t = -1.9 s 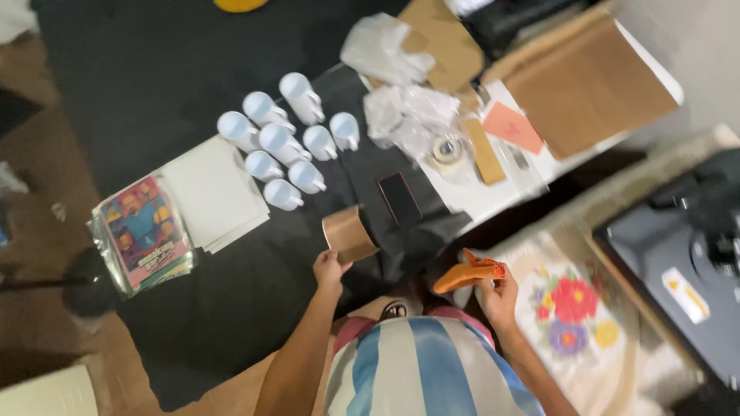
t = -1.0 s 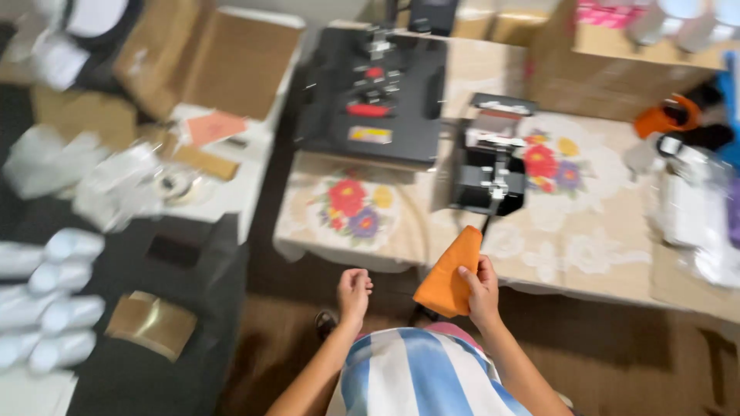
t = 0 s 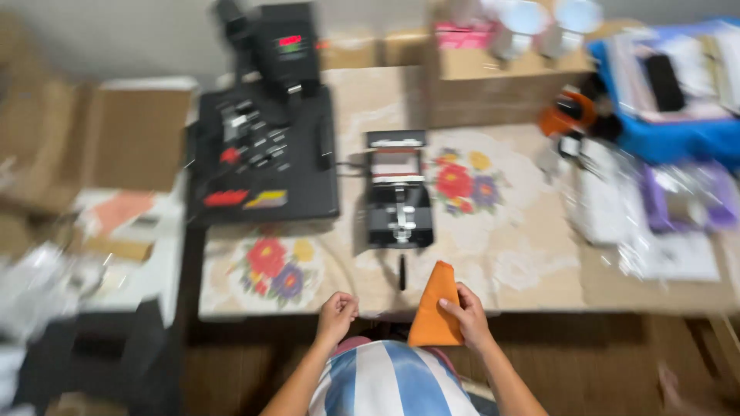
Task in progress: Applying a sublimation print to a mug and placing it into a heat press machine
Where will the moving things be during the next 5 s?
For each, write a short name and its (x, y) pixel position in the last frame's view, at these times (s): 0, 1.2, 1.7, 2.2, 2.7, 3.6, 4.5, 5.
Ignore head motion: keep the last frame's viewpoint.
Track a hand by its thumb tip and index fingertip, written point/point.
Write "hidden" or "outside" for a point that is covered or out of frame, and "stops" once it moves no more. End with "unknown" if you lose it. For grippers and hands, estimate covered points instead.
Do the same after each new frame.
brown protective wrap sheet: (83, 406) outside (248, 355) (396, 322) (471, 264) (528, 224) (591, 172) (591, 172)
orange folded cloth: (437, 310) outside (303, 407) (428, 374) (490, 324) (584, 265) (586, 237) (626, 209)
white mug: (517, 28) (517, 28) (517, 28) (517, 28) (517, 28) (517, 28) (514, 21) (534, 59)
left hand: (357, 299)/(355, 301) outside (253, 356)/(258, 343) (369, 310)/(368, 309) (434, 259)/(435, 255) (466, 221)/(454, 221) (513, 52)/(497, 50) (522, 66)/(513, 68)
right hand: (442, 300)/(444, 297) (242, 390)/(247, 384) (353, 371)/(360, 367) (443, 355)/(449, 355) (495, 318)/(501, 320) (553, 268)/(551, 263) (558, 270)/(571, 262) (569, 227)/(575, 217)

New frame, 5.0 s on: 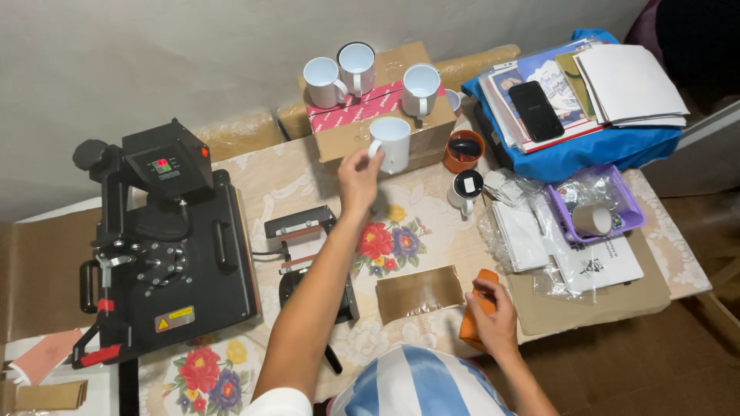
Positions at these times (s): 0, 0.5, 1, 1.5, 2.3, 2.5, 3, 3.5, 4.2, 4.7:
white mug: (390, 144) (426, 269) (437, 292) (442, 309) (435, 309) (432, 303) (416, 304) (387, 308) (413, 292) (421, 292)
left hand: (381, 153)/(377, 153) (410, 277)/(402, 274) (429, 325)/(409, 306) (448, 354)/(407, 330) (444, 361)/(397, 308) (425, 327)/(403, 301) (398, 306)/(390, 297) (371, 310)/(364, 305) (415, 292)/(408, 290) (423, 292)/(416, 291)
right hand: (470, 296)/(476, 282) (413, 289)/(439, 232) (444, 297)/(446, 253) (446, 313)/(438, 284) (449, 302)/(434, 282) (446, 298)/(439, 277) (436, 297)/(434, 276) (436, 316)/(455, 299) (441, 295)/(454, 282) (440, 290)/(442, 283)

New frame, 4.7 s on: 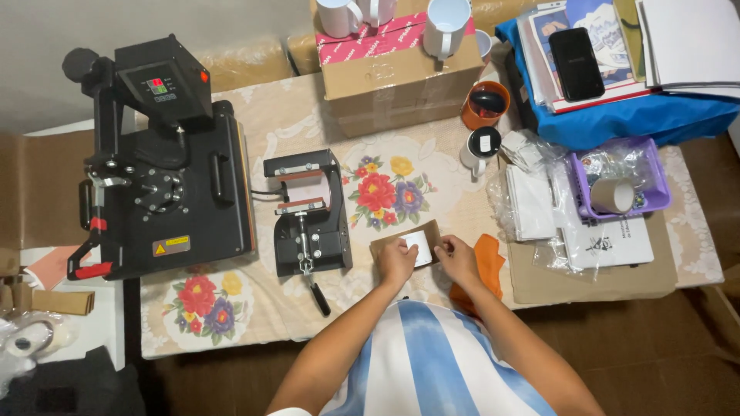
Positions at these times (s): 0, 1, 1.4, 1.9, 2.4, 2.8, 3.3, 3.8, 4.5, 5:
brown protective wrap sheet: (407, 244) (391, 246) (399, 246) (409, 244) (412, 251) (409, 256) (424, 258) (428, 256) (322, 229) (275, 223)
white mug: (415, 247) (412, 247) (411, 245) (418, 244) (416, 248) (408, 254) (413, 253) (416, 249) (378, 209) (356, 198)
left hand: (417, 247)/(410, 246) (417, 259)/(373, 237) (419, 259)/(395, 243) (425, 261)/(408, 242) (417, 258)/(404, 242) (417, 253)/(408, 238) (435, 255)/(419, 236) (438, 265)/(401, 245) (321, 306)/(302, 302) (328, 293)/(325, 297)
right hand: (435, 248)/(439, 241) (431, 254)/(429, 246) (429, 253)/(426, 246) (423, 253)/(429, 242) (423, 250)/(431, 245) (423, 256)/(427, 247) (425, 259)/(436, 250) (429, 258)/(441, 251) (386, 219)/(399, 214) (369, 204)/(371, 194)

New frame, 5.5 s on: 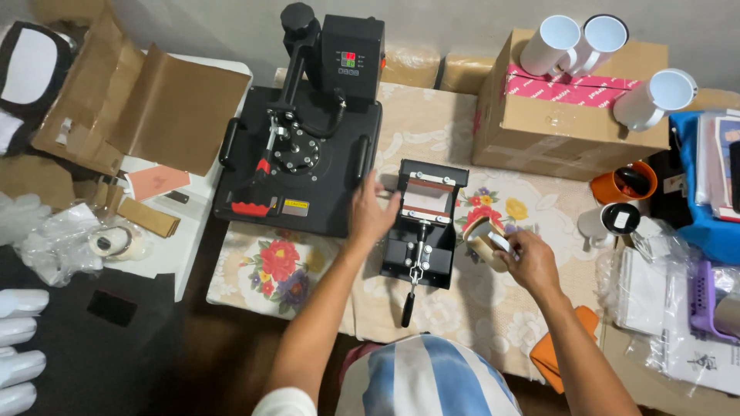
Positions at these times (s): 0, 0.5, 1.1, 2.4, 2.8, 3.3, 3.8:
brown protective wrap sheet: (486, 240) (503, 276) (493, 250) (467, 214) (467, 212) (457, 205) (452, 205)
white mug: (488, 239) (505, 274) (495, 249) (470, 212) (470, 209) (459, 205) (454, 205)
left hand: (398, 198)/(376, 172) (383, 108)/(355, 74) (393, 211)/(382, 200) (418, 323)/(407, 321) (419, 319)/(409, 315) (421, 312)/(411, 317) (422, 310)/(412, 316)
right hand: (499, 256)/(509, 248) (512, 290)/(524, 290) (505, 265)/(514, 256) (470, 216)/(482, 213) (477, 218)/(481, 208) (466, 215)/(469, 206) (462, 215)/(466, 205)

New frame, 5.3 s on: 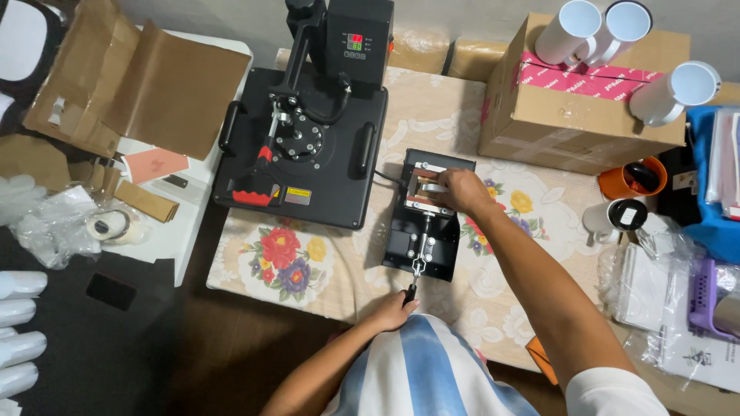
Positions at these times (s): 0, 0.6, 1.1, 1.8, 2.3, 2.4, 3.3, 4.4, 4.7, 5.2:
brown protective wrap sheet: (428, 188) (427, 192) (433, 194) (451, 185) (451, 185) (451, 185) hidden hidden hidden hidden
orange folded cloth: (540, 359) (540, 359) (540, 359) (540, 359) (540, 359) (540, 359) (495, 280) (460, 228) stops
black mug press lever: (409, 295) (412, 303) (411, 294) (429, 215) (440, 202) stops
left hand: (420, 299)/(409, 305) (422, 307)/(410, 313) (415, 300)/(403, 308) (429, 238)/(427, 234) (444, 189)/(439, 198) (443, 187)/(439, 197) (456, 186)/(445, 195) (454, 187)/(443, 194) (452, 187)/(441, 192) (457, 195)/(449, 200)
right hand: (437, 198)/(441, 189) (436, 203)/(435, 186) (438, 198)/(434, 185) (450, 283)/(444, 266) (456, 298)/(448, 283) (467, 304)/(459, 290) (495, 272)/(518, 258) (438, 250)/(440, 239) (436, 250)/(440, 241) (442, 255)/(441, 243)

